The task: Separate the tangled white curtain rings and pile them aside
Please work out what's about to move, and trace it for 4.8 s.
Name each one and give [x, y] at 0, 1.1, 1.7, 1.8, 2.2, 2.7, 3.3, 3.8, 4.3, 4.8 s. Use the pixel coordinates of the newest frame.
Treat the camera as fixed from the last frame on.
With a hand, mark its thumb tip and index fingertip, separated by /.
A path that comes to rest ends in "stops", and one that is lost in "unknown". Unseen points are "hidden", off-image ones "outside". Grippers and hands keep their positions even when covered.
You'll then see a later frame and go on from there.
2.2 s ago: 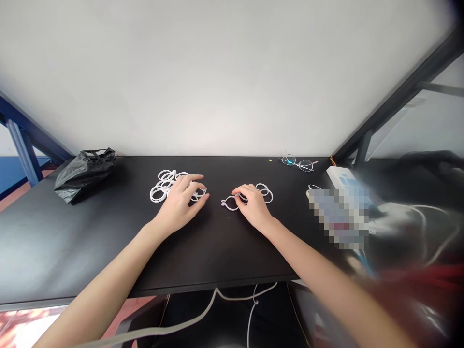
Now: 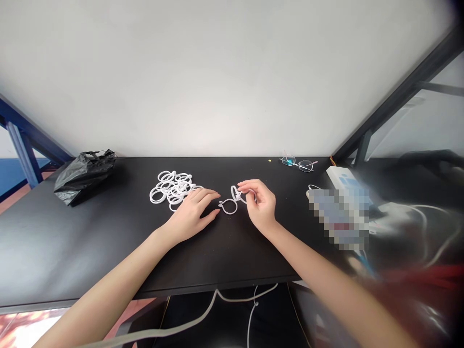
white curtain ring: [229, 207] [232, 218] stops
white curtain ring: [243, 195] [238, 194] [243, 195] [241, 195] [234, 205] [234, 204] [236, 213] [236, 212] [228, 199] [228, 201]
left hand: [218, 210]/[222, 198] [229, 231]/[236, 210] [223, 214]/[229, 206] [223, 213]/[228, 205] [225, 216]/[232, 200] [220, 210]/[225, 205] [229, 224]/[232, 213] [226, 218]/[227, 218] [219, 208]/[221, 210] [219, 208]/[220, 211]
right hand: [251, 194]/[241, 192] [246, 192]/[238, 193] [242, 188]/[247, 185] [241, 186]/[244, 185] [231, 197]/[225, 191] [232, 199]/[224, 194] [237, 207]/[222, 205] [235, 203]/[223, 195] [233, 190]/[228, 192] [233, 192]/[228, 193]

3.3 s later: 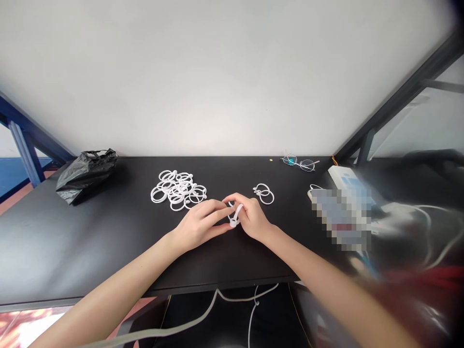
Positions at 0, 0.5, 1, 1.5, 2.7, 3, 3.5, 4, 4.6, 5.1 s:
white curtain ring: [237, 213] [237, 212] [229, 199] [229, 200] [200, 183] [207, 183] stops
white curtain ring: [235, 201] [235, 201] [235, 201] [235, 201] [236, 201] [236, 201] [238, 201] [223, 205] [219, 204] [219, 206]
left hand: [230, 223]/[233, 213] [227, 218]/[228, 217] [220, 208]/[222, 210] [220, 207]/[221, 211] [194, 189]/[191, 191] [195, 190]/[193, 190] [210, 198]/[213, 196] [226, 213]/[228, 194] [224, 210]/[219, 202] [224, 211]/[218, 213]
right hand: [238, 207]/[223, 204] [236, 203]/[223, 195] [234, 189]/[229, 191] [234, 191]/[229, 192] [229, 207]/[228, 204] [232, 205]/[228, 203] [233, 198]/[230, 199] [229, 196]/[226, 194] [228, 203]/[224, 200] [228, 201]/[231, 205]

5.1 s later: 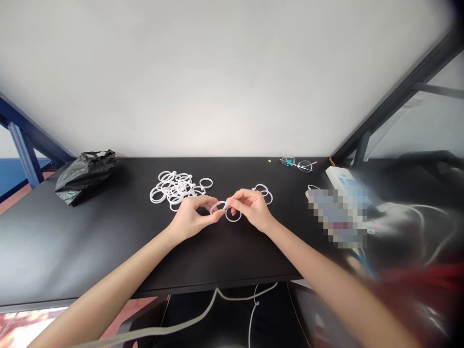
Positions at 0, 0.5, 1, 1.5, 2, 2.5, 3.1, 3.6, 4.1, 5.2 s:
white curtain ring: [233, 215] [233, 213] [228, 214] [225, 211] [215, 212] [214, 201] [210, 202] [196, 191] hidden hidden
white curtain ring: [218, 206] [190, 189] hidden hidden hidden hidden hidden hidden hidden hidden
white curtain ring: [266, 197] [266, 197] [266, 197] [266, 197] [266, 197] [266, 197] [266, 197] [257, 194] [248, 197] [221, 211]
white curtain ring: [261, 190] [261, 190] [261, 190] [261, 190] [261, 190] [261, 190] [261, 190] [256, 190] [247, 194] [231, 206]
left hand: [224, 211]/[218, 213] [200, 191]/[195, 183] [196, 192]/[192, 181] [223, 208]/[224, 199] [220, 202]/[221, 204] [223, 208]/[222, 195] [219, 208]/[220, 201] [207, 195]/[202, 185] [203, 194]/[198, 185] [220, 203]/[222, 205]
right hand: [227, 201]/[230, 205] [230, 208]/[225, 206] [232, 207]/[224, 206] [228, 205]/[223, 192] [224, 209]/[220, 203] [226, 205]/[225, 205] [226, 206]/[223, 205] [249, 191]/[243, 188] [249, 200]/[237, 195] [227, 203]/[230, 196]

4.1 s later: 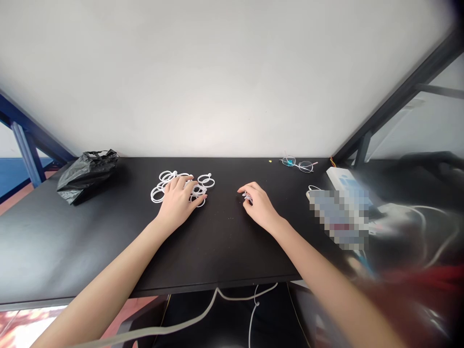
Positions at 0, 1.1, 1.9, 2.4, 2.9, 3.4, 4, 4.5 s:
white curtain ring: [248, 197] [221, 211] [215, 207] [215, 206] [215, 205] [213, 208] [210, 209] [205, 203]
white curtain ring: [247, 194] [231, 206] [237, 208] [242, 209] [241, 206] stops
left hand: [203, 194]/[198, 185] [220, 203]/[223, 204] [217, 202]/[223, 205] [226, 211]/[226, 202] [225, 210]/[224, 209] [224, 207]/[221, 215] [222, 207]/[219, 219] [217, 201]/[213, 209]
right hand: [249, 200]/[238, 195] [227, 203]/[231, 196] [224, 213]/[218, 206] [226, 207]/[224, 210] [225, 204]/[230, 213] [224, 210]/[230, 225] [224, 212]/[229, 227] [225, 208]/[229, 219]

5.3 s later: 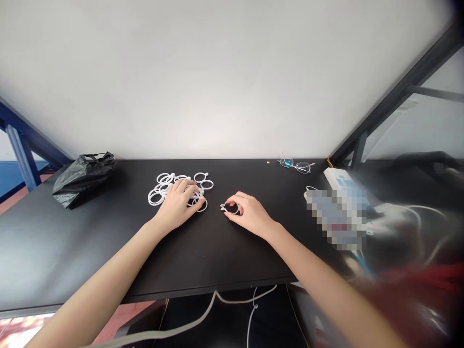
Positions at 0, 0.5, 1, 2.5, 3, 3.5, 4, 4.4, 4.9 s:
white curtain ring: [232, 208] [231, 207] [231, 208] [230, 209] [229, 209] [226, 209] [218, 211] [217, 209] [217, 207]
left hand: [202, 198]/[199, 196] [206, 202]/[201, 195] [208, 203]/[200, 196] [209, 204]/[204, 195] [212, 206]/[208, 197] [214, 209]/[210, 202] [215, 210]/[212, 203] [216, 212]/[213, 205] [217, 214]/[216, 206]
right hand: [227, 214]/[227, 208] [231, 213]/[224, 207] [227, 212]/[226, 212] [223, 212]/[225, 212] [223, 212]/[224, 213] [224, 208]/[225, 213] [224, 208]/[223, 211] stops

